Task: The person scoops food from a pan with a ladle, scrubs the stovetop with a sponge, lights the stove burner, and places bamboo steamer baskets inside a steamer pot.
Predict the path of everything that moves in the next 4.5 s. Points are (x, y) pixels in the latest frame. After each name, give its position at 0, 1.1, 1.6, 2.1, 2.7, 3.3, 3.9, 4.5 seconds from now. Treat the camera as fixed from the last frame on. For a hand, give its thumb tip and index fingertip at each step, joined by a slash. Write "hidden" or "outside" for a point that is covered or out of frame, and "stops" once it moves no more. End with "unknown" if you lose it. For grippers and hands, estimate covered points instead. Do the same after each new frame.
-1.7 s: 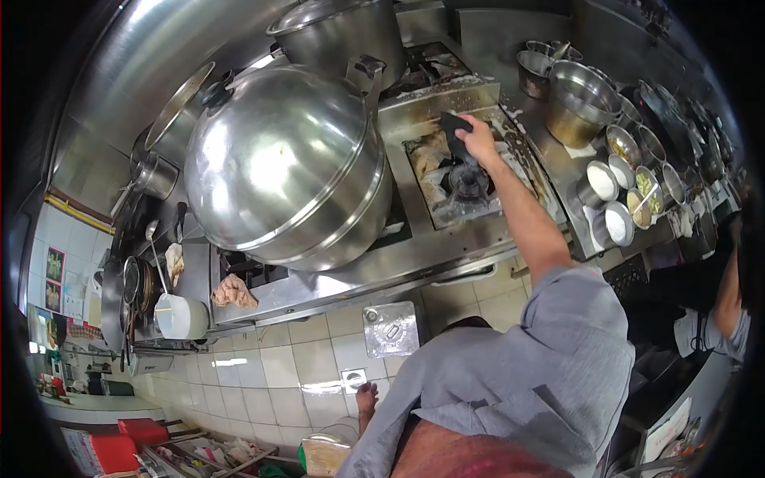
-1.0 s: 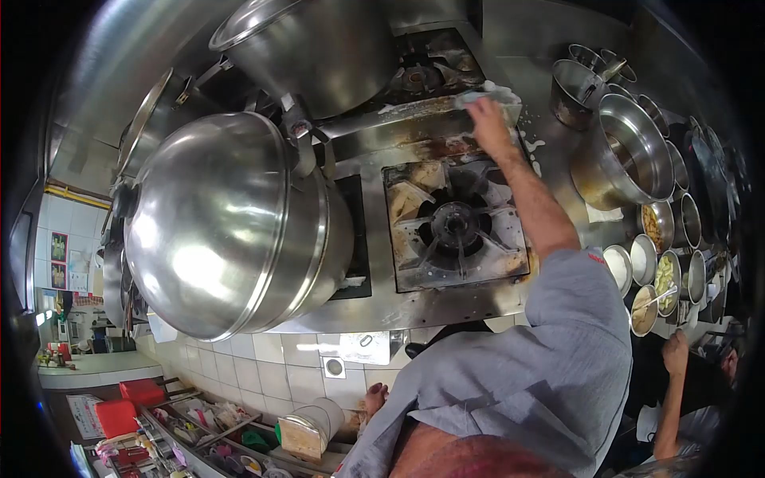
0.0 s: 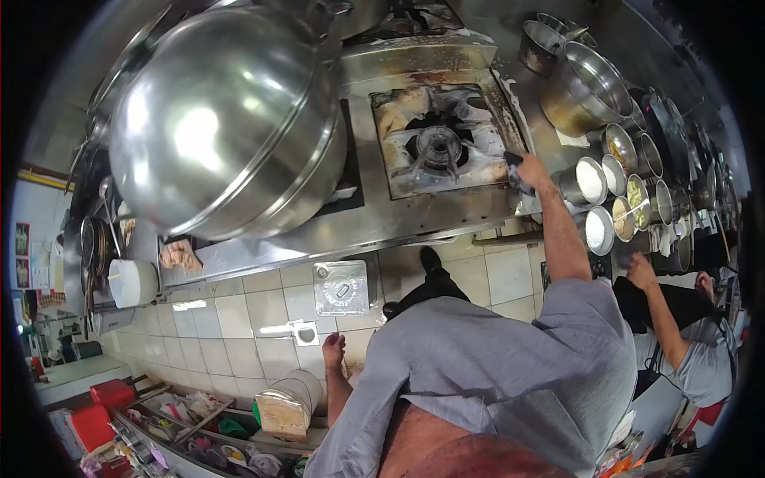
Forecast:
dark scouring sponge: (516, 171) (121, 285) (128, 270) hidden hidden (107, 279) (309, 267) (502, 205)
left hand: (343, 336)/(339, 333) (272, 379)/(272, 377) (257, 393)/(258, 393) (254, 379)/(258, 381) (244, 376)/(248, 379) (244, 385)/(246, 384) (241, 356)/(242, 355) (315, 313)/(314, 309)
right hand: (521, 165)/(518, 158) (116, 279)/(106, 275) (129, 281)/(132, 278) (150, 268)/(151, 262) (151, 260)/(153, 256) (105, 275)/(102, 269) (308, 273)/(309, 255) (502, 205)/(503, 191)

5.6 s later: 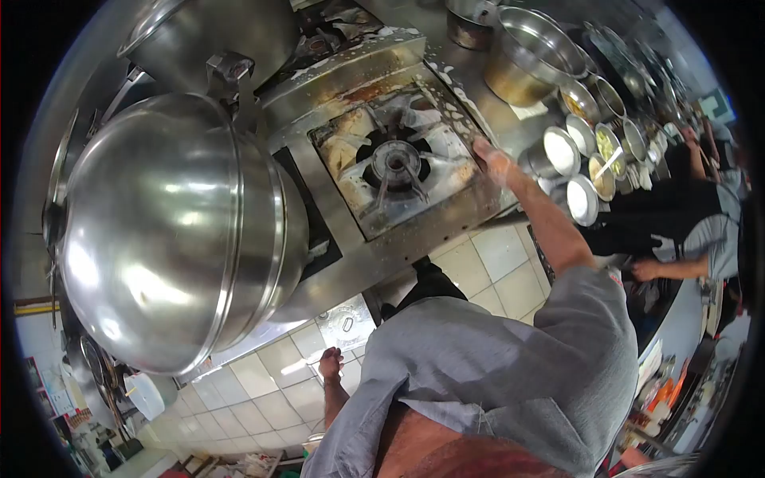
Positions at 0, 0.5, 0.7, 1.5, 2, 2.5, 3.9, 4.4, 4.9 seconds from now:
dark scouring sponge: (479, 155) hidden hidden hidden hidden hidden (419, 63) (400, 54) (330, 75)
left hand: (339, 349)/(336, 346) (367, 332)/(365, 330) (366, 341)/(365, 341) (366, 330)/(364, 330) (365, 325)/(361, 325) (377, 345)/(375, 345) (363, 339)/(361, 339) (352, 354)/(351, 354) (356, 348)/(352, 346)
right hand: (483, 159)/(473, 144) (467, 135)/(462, 124) (453, 114)/(447, 107) (461, 104)/(451, 92) (353, 96)/(356, 100) (367, 94)/(369, 96) (407, 69)/(407, 60) (376, 47)/(391, 62) (319, 69)/(357, 64)

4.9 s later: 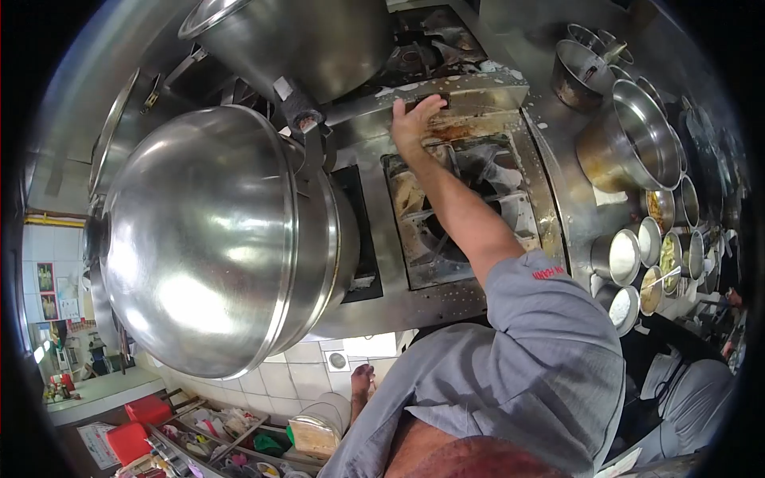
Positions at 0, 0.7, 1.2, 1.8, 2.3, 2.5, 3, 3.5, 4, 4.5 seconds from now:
dark scouring sponge: (418, 104) (455, 85) (405, 91) (444, 82) (478, 76) (490, 74) (497, 74) (503, 73) hidden hidden
left hand: (369, 366)/(367, 362) (373, 377)/(371, 376) (381, 365)/(378, 362) (377, 357)/(374, 353) (379, 359)/(376, 354) (375, 366)/(374, 366) (378, 361)/(377, 359) (376, 355)/(376, 353) (382, 352)/(382, 351) (372, 363)/(371, 361)
right hand: (407, 95)/(450, 98) (439, 102)/(448, 90) (410, 102)/(408, 94) (441, 100)/(440, 91) (417, 107)/(410, 99) (460, 96)/(458, 83) (438, 108)/(433, 89) (487, 91)/(487, 72) (389, 112)/(384, 98) (511, 89)/(528, 89)

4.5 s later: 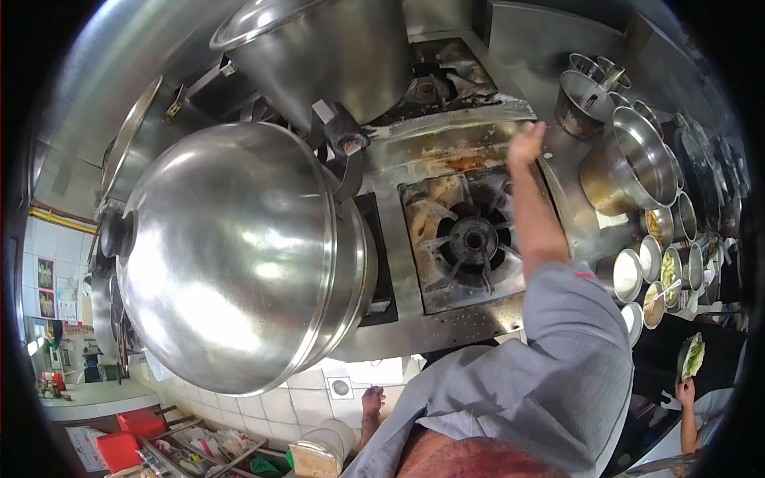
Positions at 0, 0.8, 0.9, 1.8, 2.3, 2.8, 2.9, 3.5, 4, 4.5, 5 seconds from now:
left hand: (381, 388)/(380, 387) (376, 364)/(378, 366) (373, 364)/(376, 366) (376, 343)/(376, 342) (378, 397)/(374, 390) (374, 388)/(374, 387) (369, 388)/(369, 386) (380, 391)/(379, 387) (388, 386)/(389, 385) (391, 381)/(390, 380) (373, 394)/(374, 392)
right hand: (520, 122)/(536, 121) (420, 127)/(462, 130) (478, 110)/(514, 123) (397, 139)/(439, 132) (382, 157)/(419, 146) (391, 138)/(432, 137) (464, 111)/(500, 125) (416, 145)/(417, 127) (410, 150)/(409, 134) (470, 135)/(469, 123) (490, 120)/(495, 132)

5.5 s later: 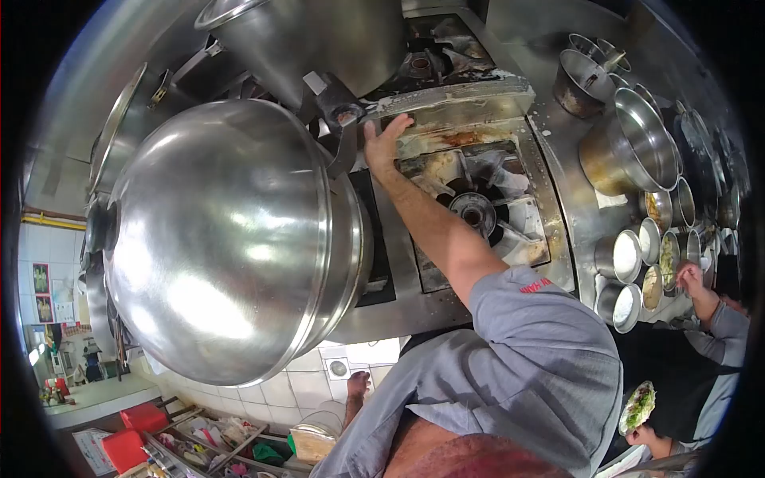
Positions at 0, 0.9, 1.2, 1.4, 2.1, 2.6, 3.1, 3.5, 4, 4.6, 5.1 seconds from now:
dark scouring sponge: (385, 123) (404, 143) (510, 122) (421, 132) (437, 126) (440, 126) (451, 124) (392, 141) (499, 121) (501, 119) (494, 117)
left hand: (370, 374)/(368, 370) (378, 351)/(375, 349) (379, 367)/(380, 368) (385, 363)/(387, 366) (380, 361)/(378, 359) (380, 358)/(378, 355) (381, 356)/(379, 354) (380, 350)/(378, 347) stops
right hand: (371, 121)/(414, 114) (407, 150)/(405, 149) (500, 125)/(496, 123) (423, 143)/(421, 141) (438, 139)/(437, 138) (440, 137)/(441, 130) (450, 136)/(450, 131) (396, 152)/(393, 149) (498, 127)/(492, 126) (500, 124)/(495, 123) (493, 126)/(489, 122)

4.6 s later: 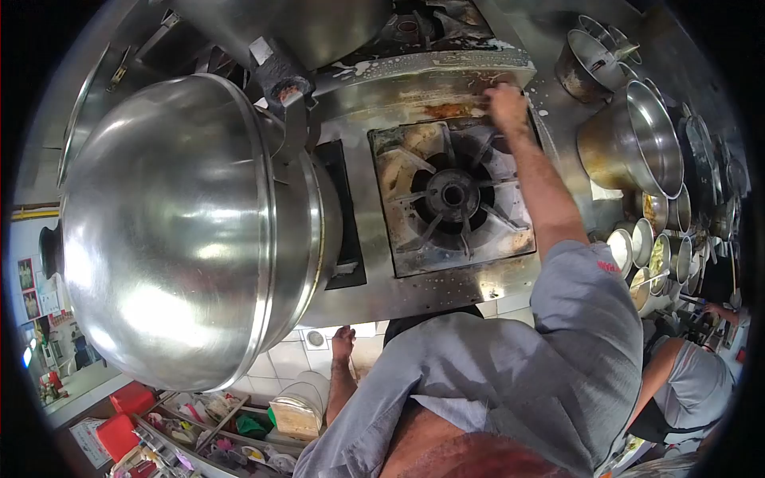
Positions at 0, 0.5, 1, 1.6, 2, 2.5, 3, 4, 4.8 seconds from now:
dark scouring sponge: (495, 93) (487, 90) (502, 90) (498, 92) (473, 98) (494, 94) (392, 100) (399, 114) hidden
left hand: (353, 330)/(350, 326) (352, 330)/(349, 326) (350, 326)/(350, 326) (353, 328)/(352, 328) (358, 327)/(354, 325) (356, 327)/(352, 326) (356, 321)/(354, 319) (332, 349)/(332, 344) (313, 360)/(313, 359)
right hand: (492, 98)/(488, 96) (485, 100)/(480, 95) (497, 100)/(492, 94) (497, 99)/(490, 95) (473, 102)/(471, 99) (488, 100)/(488, 96) (398, 134)/(397, 129) (399, 127)/(403, 126) (500, 125)/(499, 121)

